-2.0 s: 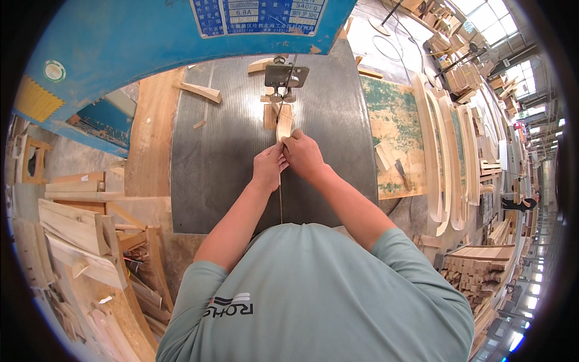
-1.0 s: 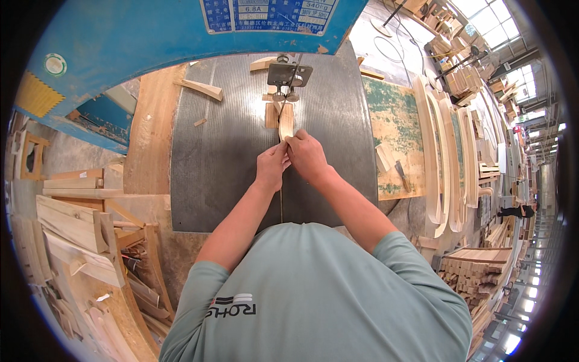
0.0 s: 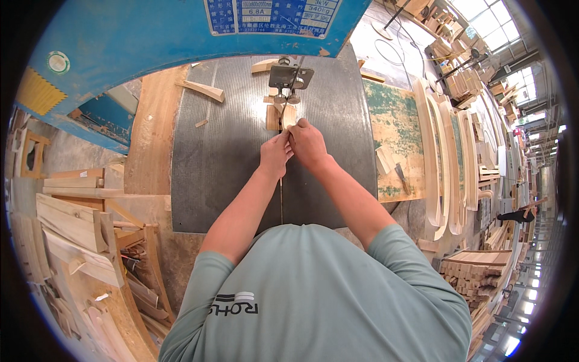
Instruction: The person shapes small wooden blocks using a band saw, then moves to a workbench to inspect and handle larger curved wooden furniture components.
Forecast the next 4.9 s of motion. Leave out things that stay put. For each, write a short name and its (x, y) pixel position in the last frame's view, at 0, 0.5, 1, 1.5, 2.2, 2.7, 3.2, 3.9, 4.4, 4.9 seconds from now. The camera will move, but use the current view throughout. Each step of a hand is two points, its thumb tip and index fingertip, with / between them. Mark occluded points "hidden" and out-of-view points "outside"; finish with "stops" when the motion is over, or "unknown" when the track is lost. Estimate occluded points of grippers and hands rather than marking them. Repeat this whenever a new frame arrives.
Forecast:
left hand: (285, 129)/(292, 133) (285, 125)/(292, 128) (284, 129)/(291, 132) (286, 127)/(292, 130) (282, 133)/(289, 136) (281, 139)/(289, 142) (283, 143)/(289, 145) (285, 135)/(292, 137) (284, 125)/(290, 130) (283, 135)/(289, 137)
right hand: (291, 132)/(293, 134) (290, 127)/(291, 128) (290, 132)/(291, 132) (292, 130)/(292, 131) (288, 137)/(289, 136) (289, 144)/(289, 143) (290, 149)/(291, 148) (291, 139)/(292, 139) (290, 129)/(290, 130) (289, 139)/(289, 139)

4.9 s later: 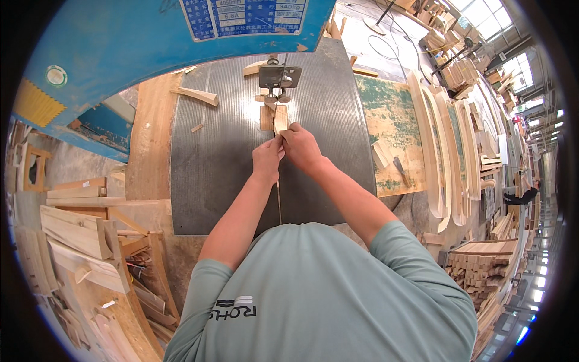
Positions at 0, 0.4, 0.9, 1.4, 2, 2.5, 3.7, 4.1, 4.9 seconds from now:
small curved wooden block: (280, 121) (280, 124) (280, 126) (282, 119) (285, 156) (249, 226) outside outside outside
left hand: (277, 135)/(284, 137) (278, 139)/(285, 141) (279, 143)/(285, 144) (280, 131)/(286, 132) (285, 166)/(289, 167) (223, 221)/(227, 214) outside outside outside
right hand: (284, 138)/(284, 138) (284, 143)/(283, 142) (285, 149)/(286, 147) (286, 135)/(287, 135) (299, 164)/(298, 160) (266, 225)/(262, 221) outside outside outside

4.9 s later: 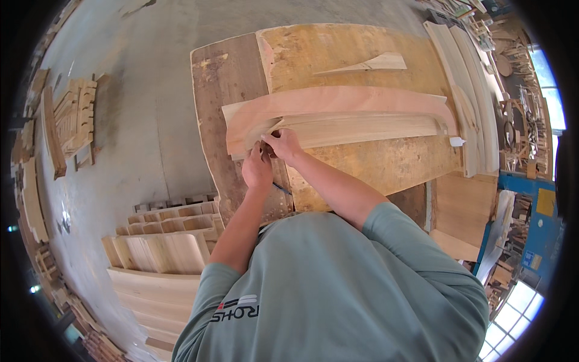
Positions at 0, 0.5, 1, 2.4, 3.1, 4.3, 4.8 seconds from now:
left hand: (264, 155)/(259, 147) (242, 128)/(235, 122) (252, 125)/(247, 124) (248, 125)/(246, 127) (247, 126)/(244, 126) (253, 115)/(246, 108) (254, 115)/(244, 108)
right hand: (262, 136)/(265, 143) (256, 130)/(259, 137) (262, 131)/(262, 133) (262, 131)/(262, 132) (262, 132)/(261, 133) (316, 121)/(308, 101) (316, 120)/(307, 101)

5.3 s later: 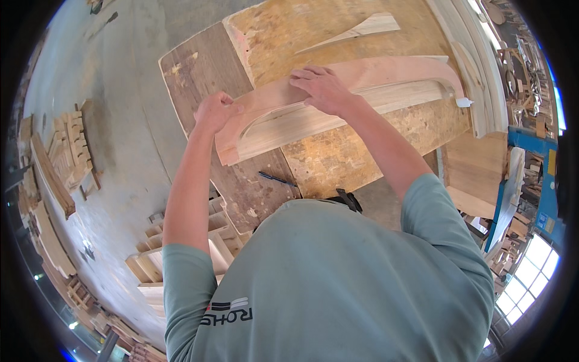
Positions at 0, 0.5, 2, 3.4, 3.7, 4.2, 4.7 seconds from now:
left hand: (241, 110)/(229, 105) (239, 110)/(227, 104) (215, 124)/(228, 119) (233, 124)/(234, 119) (231, 122)/(234, 120) (183, 166)/(186, 170) (233, 223)/(232, 226)
right hand: (308, 100)/(294, 81) (306, 99)/(294, 80) (245, 137)/(249, 134) (243, 137)/(246, 141) (250, 141)/(255, 139) (329, 172)/(333, 165) (332, 207)/(334, 202)

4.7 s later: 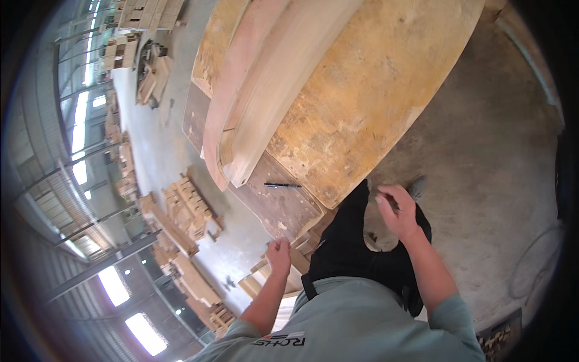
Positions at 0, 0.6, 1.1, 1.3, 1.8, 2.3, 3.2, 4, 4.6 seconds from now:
left hand: (284, 238)/(287, 241) (217, 166)/(225, 167) (215, 164)/(218, 168) (214, 163)/(215, 165) (213, 164)/(214, 164) (211, 167)/(210, 165) (206, 168)/(207, 167) (208, 165)/(211, 168) (235, 61)/(214, 54)
right hand: (379, 198)/(380, 190) (365, 230)/(367, 226) (362, 220)/(364, 216) (361, 220)/(362, 215) (360, 219)/(361, 213) stops

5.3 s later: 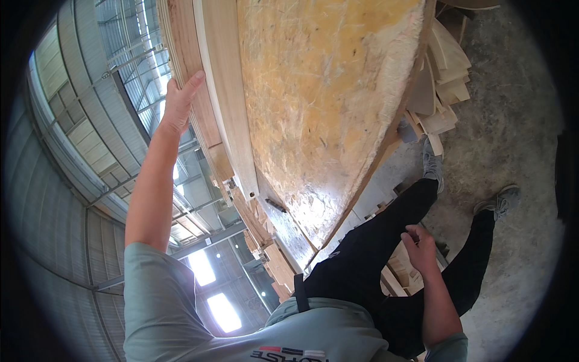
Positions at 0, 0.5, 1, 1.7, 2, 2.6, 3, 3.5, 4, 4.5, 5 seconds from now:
long pinkish curved wooden template: (187, 54) (189, 51) (184, 29) outside outside outside (241, 10) (225, 44) (206, 77) (208, 64) (212, 45)
left hand: (201, 74)/(191, 71) (198, 66)/(194, 68) (227, 68)/(200, 72) (233, 61)/(211, 60) (236, 72)/(208, 63) (243, 81)/(215, 71) (248, 74)/(258, 70) (236, 61)/(217, 59) (239, 176)/(240, 176) (232, 151)/(231, 146) (219, 116)/(214, 97)
right hand: (404, 236)/(407, 228) (405, 237)/(409, 229) (469, 264)/(476, 257) outside outside outside outside outside/(190, 15) (222, 6)/(205, 15) (221, 9)/(207, 15) (217, 21)/(206, 22)

